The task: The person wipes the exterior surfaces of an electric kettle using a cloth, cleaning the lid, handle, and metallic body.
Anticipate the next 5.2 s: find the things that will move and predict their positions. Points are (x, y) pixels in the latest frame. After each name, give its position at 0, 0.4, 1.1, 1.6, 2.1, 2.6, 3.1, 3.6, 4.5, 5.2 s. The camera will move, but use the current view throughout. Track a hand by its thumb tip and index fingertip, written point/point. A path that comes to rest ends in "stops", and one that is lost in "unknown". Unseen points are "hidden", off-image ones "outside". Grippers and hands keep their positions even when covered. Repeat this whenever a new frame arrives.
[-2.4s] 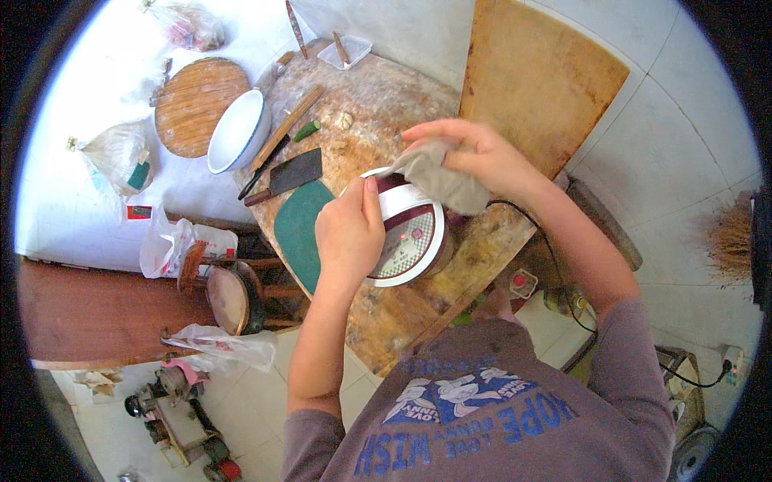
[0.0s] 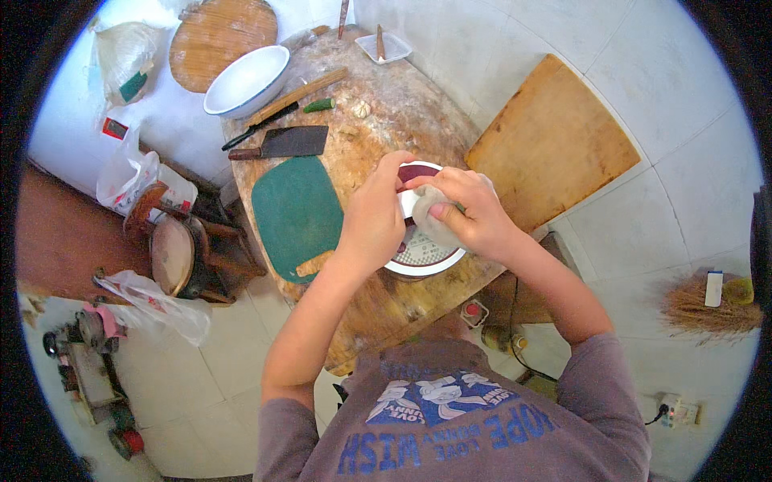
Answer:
grey cleaning cloth: (432, 214) (465, 219) (457, 238) (453, 226) (457, 237) (489, 164) (542, 177) (447, 174) (481, 188) (432, 189)
maroon and white electric kettle: (420, 223) (425, 227) (426, 224) (429, 221) (429, 223) (435, 218) (421, 229) (404, 235) (393, 230) (395, 235)
left hand: (395, 186)/(406, 158) (400, 188)/(409, 143) (403, 181)/(394, 126) (404, 179)/(390, 122) (402, 186)/(391, 125) (401, 189)/(395, 133) (418, 170)/(429, 161) (413, 180)/(419, 179) (402, 175)/(404, 181) (403, 175)/(402, 182)
right hand: (429, 213)/(413, 185) (409, 168)/(422, 176) (405, 164)/(423, 183) (407, 145)/(420, 150) (411, 168)/(421, 172) (496, 113)/(482, 117) (550, 162)/(531, 149) (452, 187)/(454, 190) (464, 218)/(466, 201) (445, 187)/(440, 175)

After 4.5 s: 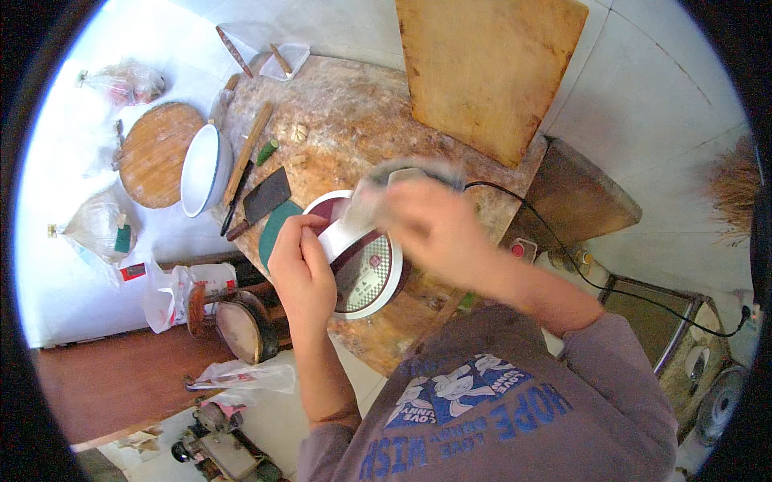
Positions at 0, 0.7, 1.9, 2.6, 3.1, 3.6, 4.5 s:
grey cleaning cloth: (392, 183) (356, 206) (333, 219) (350, 213) hidden hidden (318, 233)
maroon and white electric kettle: (359, 251) (366, 253) (374, 244) (377, 244) (368, 247) stops
left hand: (305, 228)/(317, 225) (306, 226)/(318, 225) (352, 233)/(347, 207) (353, 228)/(344, 204) (259, 178)/(251, 161) (262, 165)/(255, 149) (343, 241)/(331, 217)
right hand: (389, 229)/(383, 207) (366, 195)/(357, 185) (316, 328)/(294, 290) (312, 328)/(293, 292) (698, 237)/(701, 227) (741, 301)/(747, 304) (457, 285)/(441, 276)

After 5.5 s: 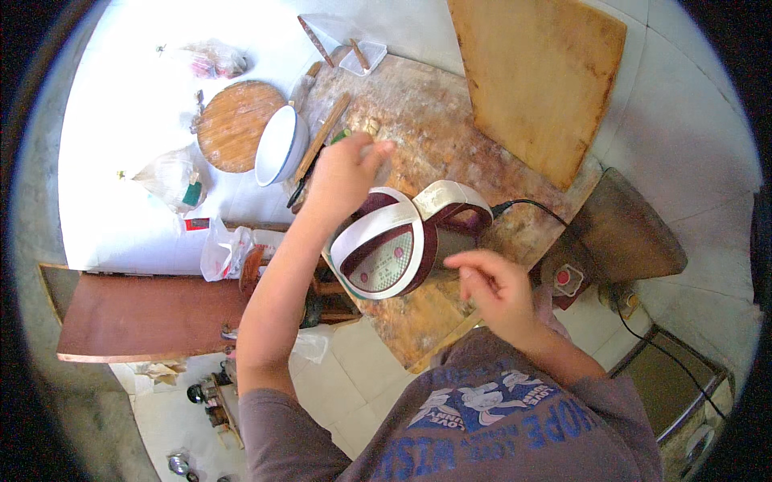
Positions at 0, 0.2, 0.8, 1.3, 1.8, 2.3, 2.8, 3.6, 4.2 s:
grey cleaning cloth: (379, 166) (450, 175) (418, 196) (380, 184) (419, 189) (397, 184) (376, 196) (452, 171) (431, 201)
left hand: (391, 150)/(372, 163) (420, 159)/(432, 136) (365, 208)/(372, 224) (403, 230)/(377, 235) (405, 235)/(375, 242) (396, 234)/(370, 246) (398, 243)/(367, 251) (389, 234)/(378, 237) (395, 220)/(386, 233)
right hand: (464, 268)/(450, 254) (473, 150)/(454, 118) (418, 205)/(407, 183) (367, 191)/(371, 177) (422, 207)/(410, 190) (393, 196)/(385, 188) (367, 203)/(366, 191) (444, 163)/(432, 150) (423, 214)/(436, 194)

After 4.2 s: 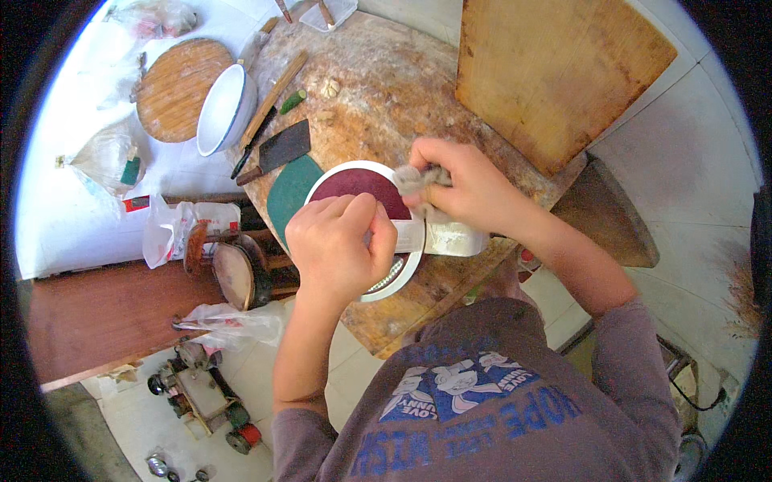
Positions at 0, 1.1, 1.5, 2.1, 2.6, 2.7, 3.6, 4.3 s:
grey cleaning cloth: (419, 184) (336, 149) (350, 168) (347, 165) (398, 181) (422, 200) (461, 245) (457, 170)
left hand: (376, 208)/(364, 225) (374, 216)/(365, 226) (356, 217)/(346, 231) (359, 226)/(350, 234) (361, 218)/(351, 228) (364, 218)/(352, 230) (374, 209)/(369, 220) (385, 201)/(376, 213)
right hand: (409, 201)/(424, 177) (343, 158)/(344, 141) (360, 180)/(364, 159) (350, 167)/(351, 150) (389, 185)/(405, 174) (418, 206)/(429, 191) (465, 273)/(437, 246) (459, 187)/(455, 169)

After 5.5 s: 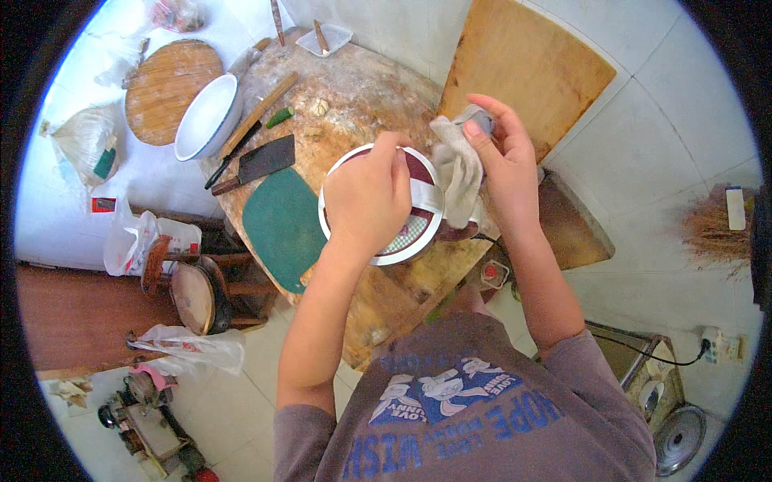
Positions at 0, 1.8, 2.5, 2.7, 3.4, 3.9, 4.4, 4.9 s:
grey cleaning cloth: (460, 166) (425, 265) (432, 214) (434, 251) (443, 332) (432, 334) (421, 315) (369, 223)
maroon and white electric kettle: (386, 205) (410, 192) (389, 208) (386, 207) (379, 208) (378, 210) (376, 210) (380, 206)
left hand: (401, 158)/(403, 148) (385, 272)/(401, 242) (450, 229)/(449, 219) (457, 267)/(452, 261) (434, 316)/(429, 322) (421, 318)/(414, 326) (418, 297)/(405, 302) (385, 236)/(367, 185)
right hand: (464, 129)/(467, 106) (481, 277)/(476, 240) (466, 243)/(463, 204) (465, 242)/(463, 207) (429, 212)/(404, 203) (439, 209)/(404, 203) (419, 217)/(406, 205) (429, 207)/(398, 197)

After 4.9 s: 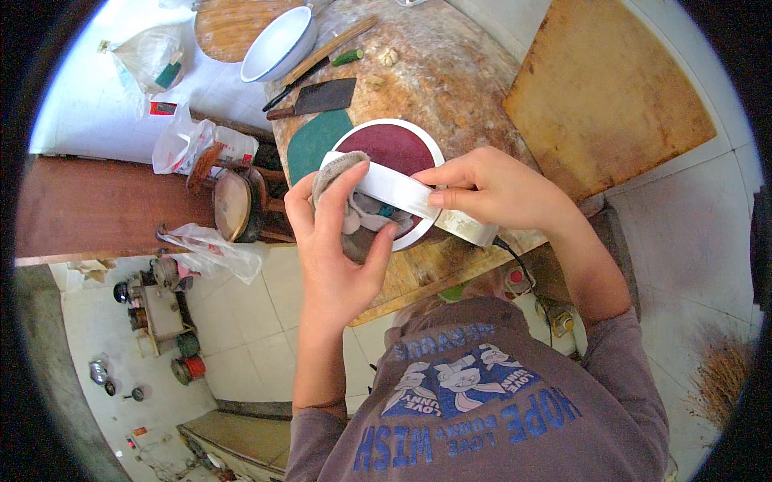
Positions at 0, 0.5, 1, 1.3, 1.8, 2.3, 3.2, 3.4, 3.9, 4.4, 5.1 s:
grey cleaning cloth: (353, 205) (403, 216) (419, 299) (393, 292) (408, 269) (407, 268) (390, 202) (393, 204) (381, 207) (369, 211) (310, 150)
maroon and white electric kettle: (388, 184) (386, 186) (386, 184) (386, 184) (386, 184) (386, 184) (386, 184) (391, 187) (406, 194) stops
left hand: (374, 221)/(356, 168) (401, 259)/(419, 237) (434, 312)/(426, 278) (397, 296)/(385, 261) (350, 291)/(380, 239) (383, 279)/(395, 254) (397, 206)/(400, 175) (390, 209)/(395, 178) (406, 216)/(383, 191) (385, 208)/(392, 191) (412, 210)/(385, 194)
right hand: (435, 204)/(407, 182) (432, 195)/(406, 186) (447, 184)/(429, 169) (418, 310)/(386, 246) (440, 232)/(417, 190) (441, 274)/(441, 259) (434, 169)/(420, 163) (466, 179)/(457, 168) (408, 308)/(397, 299) (391, 306)/(381, 294) (392, 290)/(384, 280)

